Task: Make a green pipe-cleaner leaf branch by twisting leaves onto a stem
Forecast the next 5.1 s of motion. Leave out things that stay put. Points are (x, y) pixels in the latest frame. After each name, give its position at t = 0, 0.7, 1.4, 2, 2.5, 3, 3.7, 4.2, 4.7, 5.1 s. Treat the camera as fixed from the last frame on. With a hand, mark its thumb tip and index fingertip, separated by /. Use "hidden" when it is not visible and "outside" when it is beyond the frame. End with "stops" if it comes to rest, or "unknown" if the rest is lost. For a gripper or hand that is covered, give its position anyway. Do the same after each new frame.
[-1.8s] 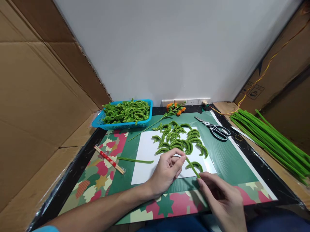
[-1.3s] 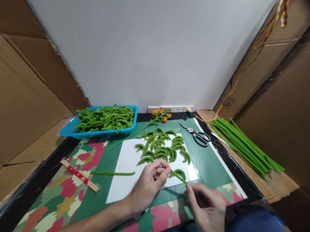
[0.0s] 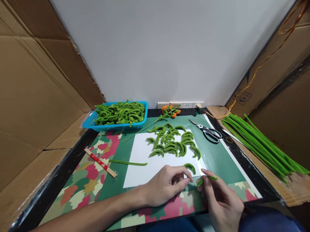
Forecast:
short green pipe cleaner: (203, 180) (196, 196) (192, 179) (191, 176) (189, 177) (190, 178) stops
left hand: (192, 181)/(192, 185) (196, 205)/(194, 188) (192, 195)/(198, 177) (192, 180)/(192, 172) (192, 180)/(189, 174) (188, 169)/(186, 163) (180, 158)/(175, 170) (196, 191)/(194, 179) (193, 179)/(188, 178) (183, 164)/(176, 161)
right hand: (204, 180)/(201, 172) (198, 191)/(192, 183) (197, 187)/(192, 182) (196, 188)/(192, 184) (197, 188)/(192, 187) (197, 187)/(193, 185) (195, 187)/(191, 187) (197, 188)/(193, 189) (198, 186)/(194, 189) (198, 185)/(194, 186)

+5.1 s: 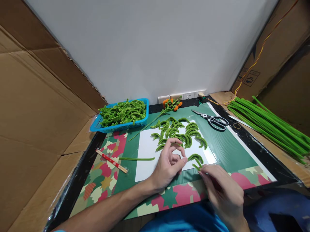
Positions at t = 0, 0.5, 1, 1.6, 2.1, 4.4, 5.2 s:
short green pipe cleaner: (199, 168) (200, 166) (198, 169) (197, 167) (197, 163) hidden (188, 177)
left hand: (188, 155)/(181, 152) (189, 158)/(186, 165) (199, 170)/(199, 170) (196, 166)/(193, 167) (194, 162)/(191, 163) unknown
right hand: (205, 173)/(201, 174) (205, 172)/(202, 172) (203, 175)/(200, 175) (203, 173)/(198, 172) (203, 167)/(198, 171) unknown

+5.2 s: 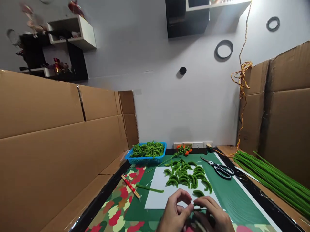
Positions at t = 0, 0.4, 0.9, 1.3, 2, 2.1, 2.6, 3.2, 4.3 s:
left hand: (194, 205)/(190, 202) (195, 202)/(192, 201) (197, 204)/(195, 204) (197, 204)/(195, 203) (198, 208)/(197, 203) (198, 208)/(198, 204) (193, 212)/(193, 207) (197, 205)/(191, 201) (197, 208)/(193, 206)
right hand: (198, 209)/(193, 205) (196, 210)/(193, 204) (200, 211)/(196, 207) (201, 211)/(196, 208) (200, 207)/(198, 213) (199, 206)/(198, 213) (197, 206)/(201, 217) (201, 209)/(201, 218) (201, 212)/(196, 209)

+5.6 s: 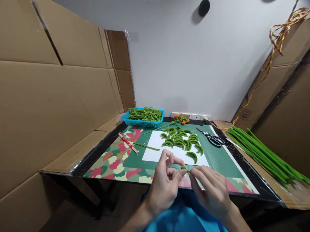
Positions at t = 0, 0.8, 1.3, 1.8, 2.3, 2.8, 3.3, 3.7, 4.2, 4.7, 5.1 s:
short green pipe cleaner: (185, 168) (187, 169) (185, 164) (189, 166) (188, 167) (186, 166) (190, 163) (191, 164) (190, 167) stops
left hand: (185, 167)/(173, 168) (186, 168)/(174, 171) (183, 161)/(169, 165) (188, 164)/(175, 165) (187, 168)/(180, 167) (186, 168)/(181, 170) (190, 165)/(186, 168) (191, 167)/(188, 169) (192, 170)/(188, 173) (194, 173)/(190, 174) (193, 173)/(189, 173)
right hand: (192, 175)/(187, 178) (192, 174)/(192, 185) (191, 171)/(185, 173) (192, 167)/(195, 182) (192, 169)/(189, 174) (191, 168)/(187, 170) (193, 166)/(189, 163) (194, 167)/(190, 163) (194, 168)/(190, 165) stops

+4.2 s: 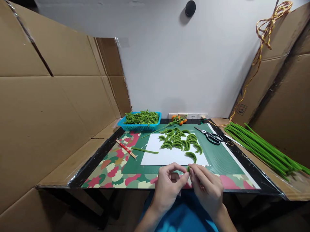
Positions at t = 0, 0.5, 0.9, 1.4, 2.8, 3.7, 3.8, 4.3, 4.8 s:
short green pipe cleaner: (188, 169) (189, 171) (188, 170) (183, 159) (177, 155) stops
long green pipe cleaner: hidden hidden hidden hidden (256, 133) (189, 160) (189, 164) (181, 190) (187, 189)
left hand: (191, 172)/(187, 175) (192, 174)/(189, 175) (192, 174)/(189, 175) (180, 160)/(182, 160) (170, 147)/(170, 145) (160, 151)/(168, 151) (159, 149)/(165, 150) (164, 152)/(164, 152) (189, 169)/(193, 177)
right hand: (193, 170)/(188, 167) (194, 171)/(189, 169) (193, 171)/(189, 169) (194, 163)/(190, 167) (257, 137)/(259, 143) (212, 166)/(209, 163) (219, 170)/(216, 172) (208, 169)/(200, 173) (194, 173)/(189, 172)

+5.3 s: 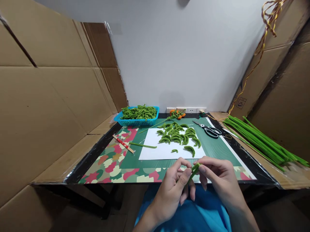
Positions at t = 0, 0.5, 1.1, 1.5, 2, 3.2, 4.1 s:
long green pipe cleaner: (191, 178) (189, 166) (191, 171) (198, 173) (204, 171) (207, 171) (208, 172)
left hand: (192, 167)/(194, 173) (191, 167)/(190, 177) (189, 162)/(190, 177) (196, 169)/(190, 187) (196, 170)/(191, 191) stops
right hand: (197, 166)/(193, 165) (191, 163)/(190, 171) (206, 156)/(203, 157) (210, 158)/(207, 158) (214, 156)/(213, 156) (225, 152)/(221, 154) (227, 151)/(223, 153)

